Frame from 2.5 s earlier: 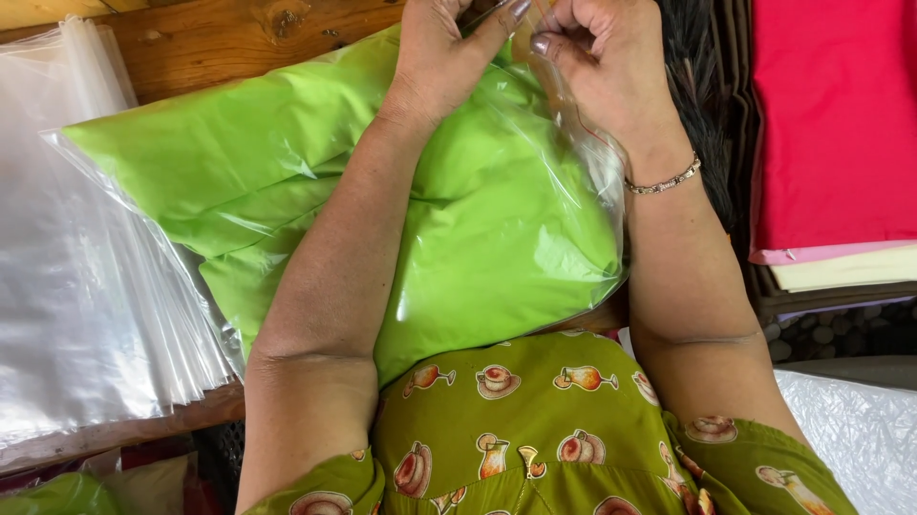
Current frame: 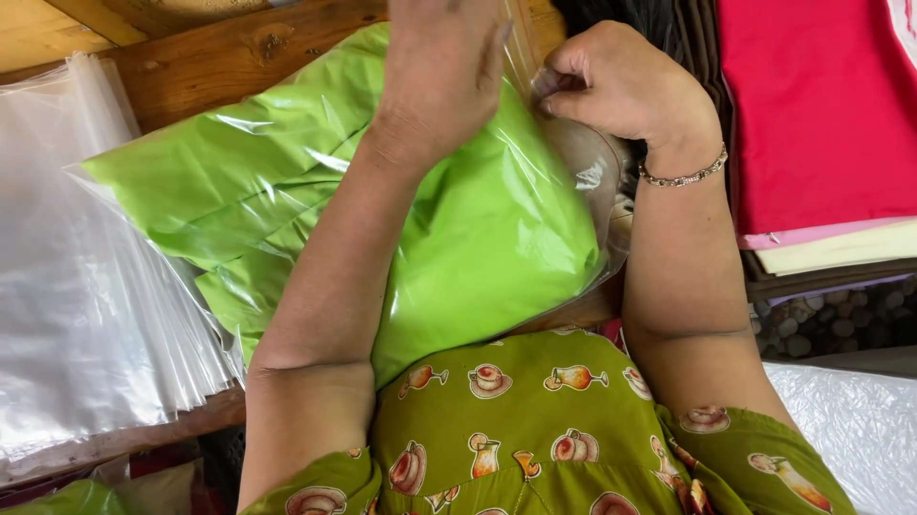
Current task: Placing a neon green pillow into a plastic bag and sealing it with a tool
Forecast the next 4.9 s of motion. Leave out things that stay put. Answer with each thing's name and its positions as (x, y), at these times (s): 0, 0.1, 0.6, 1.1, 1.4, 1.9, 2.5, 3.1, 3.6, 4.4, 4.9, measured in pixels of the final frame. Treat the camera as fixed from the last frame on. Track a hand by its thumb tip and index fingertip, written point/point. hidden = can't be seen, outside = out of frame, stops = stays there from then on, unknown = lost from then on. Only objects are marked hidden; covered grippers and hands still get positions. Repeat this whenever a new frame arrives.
neon green pillow in clear plastic bag: (375, 193) (377, 189) (372, 195) (353, 190) (353, 192) (357, 192) (370, 188) (364, 193) (365, 190) (358, 193) (353, 193)
right hand: (550, 106)/(565, 108) (545, 108)/(559, 110) (531, 122)/(555, 99) (542, 136)/(545, 96) (604, 238)/(608, 230) (619, 225)/(620, 222) (623, 245)/(631, 232) (638, 246)/(636, 266) (628, 245)/(633, 257) (632, 254)/(617, 236) (592, 162)/(552, 118)

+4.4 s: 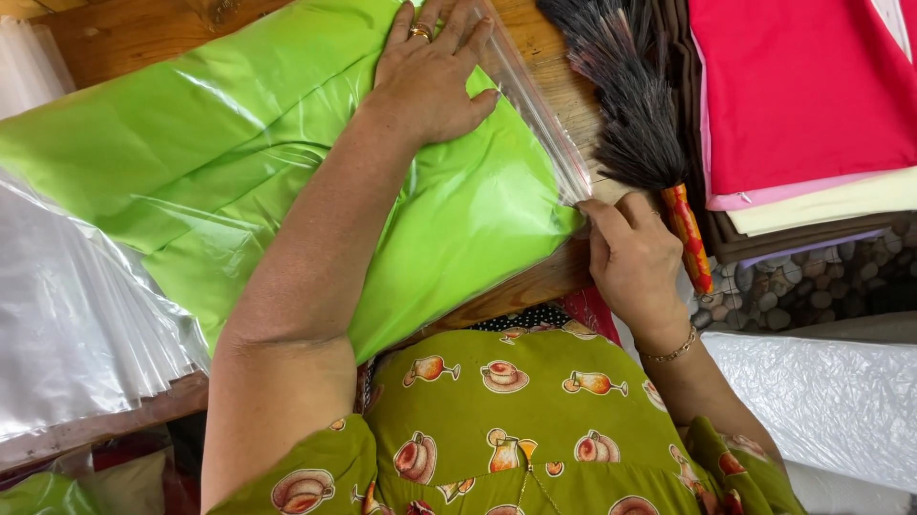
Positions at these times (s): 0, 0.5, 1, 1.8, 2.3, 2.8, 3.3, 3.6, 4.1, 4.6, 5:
left hand: (502, 92)/(491, 16) (504, 94)/(494, 21) (507, 89)/(494, 18) (508, 93)/(495, 23) (507, 84)/(494, 23) (524, 104)/(495, 25) stops
right hand: (601, 218)/(586, 199) (558, 123)/(516, 78) (549, 116)/(516, 74) (628, 252)/(590, 209) (604, 215)/(607, 214) (606, 206)/(607, 207) (601, 210)/(603, 209) (597, 213)/(601, 209) (571, 187)/(571, 195) (576, 177)/(588, 168) (567, 191)/(568, 195)

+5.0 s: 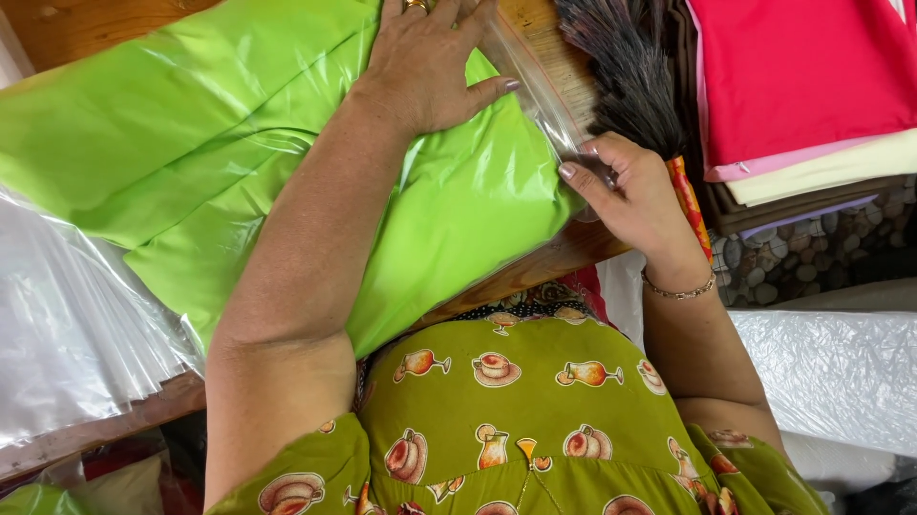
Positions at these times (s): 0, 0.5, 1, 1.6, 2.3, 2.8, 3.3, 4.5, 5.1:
left hand: (519, 82)/outside (517, 77)/(483, 5) (513, 72)/outside (511, 77)/(492, 6) (513, 81)/(490, 3) (500, 39)/(494, 2) (501, 60)/outside (512, 75)/outside (494, 84)/(517, 3)
right hand: (568, 167)/(569, 171) (571, 160)/(577, 166) (568, 164)/(585, 169) (569, 169)/(584, 133) (563, 173)/(539, 101) (562, 169)/(536, 99) (574, 162)/(570, 94) (529, 89)/(544, 79) (517, 95)/(510, 82)

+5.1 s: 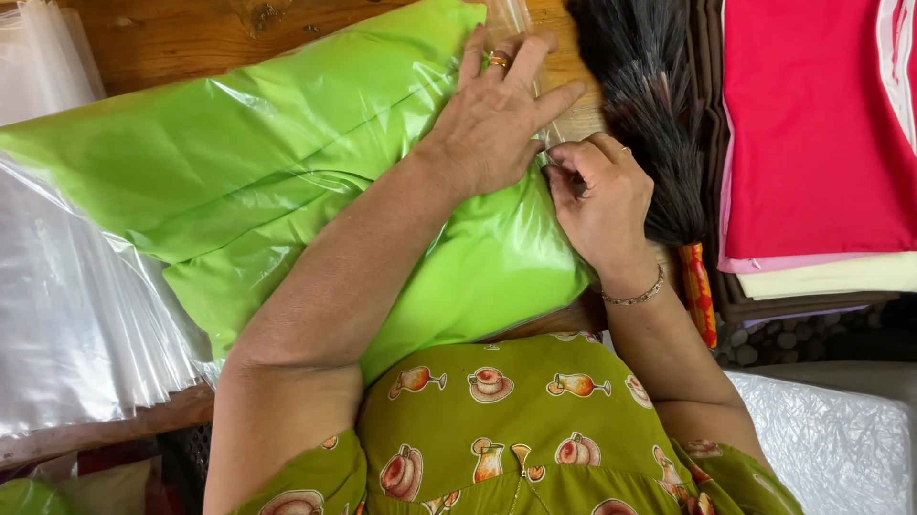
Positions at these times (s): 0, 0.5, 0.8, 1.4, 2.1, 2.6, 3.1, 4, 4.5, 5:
left hand: (538, 151)/(573, 85) (525, 138)/(541, 84) (526, 140)/(540, 84) (543, 141)/(527, 108) (543, 144)/(531, 112) (538, 138)/(538, 107) (541, 139)/(535, 109) (541, 133)/(537, 102) (541, 135)/(538, 107) (546, 138)/(540, 94)
right hand: (558, 166)/(556, 155) (565, 159)/(569, 148) (557, 162)/(561, 149) (570, 150)/(574, 151) (571, 156)/(582, 163) (579, 163)/(552, 120) (571, 163)/(554, 121) stops

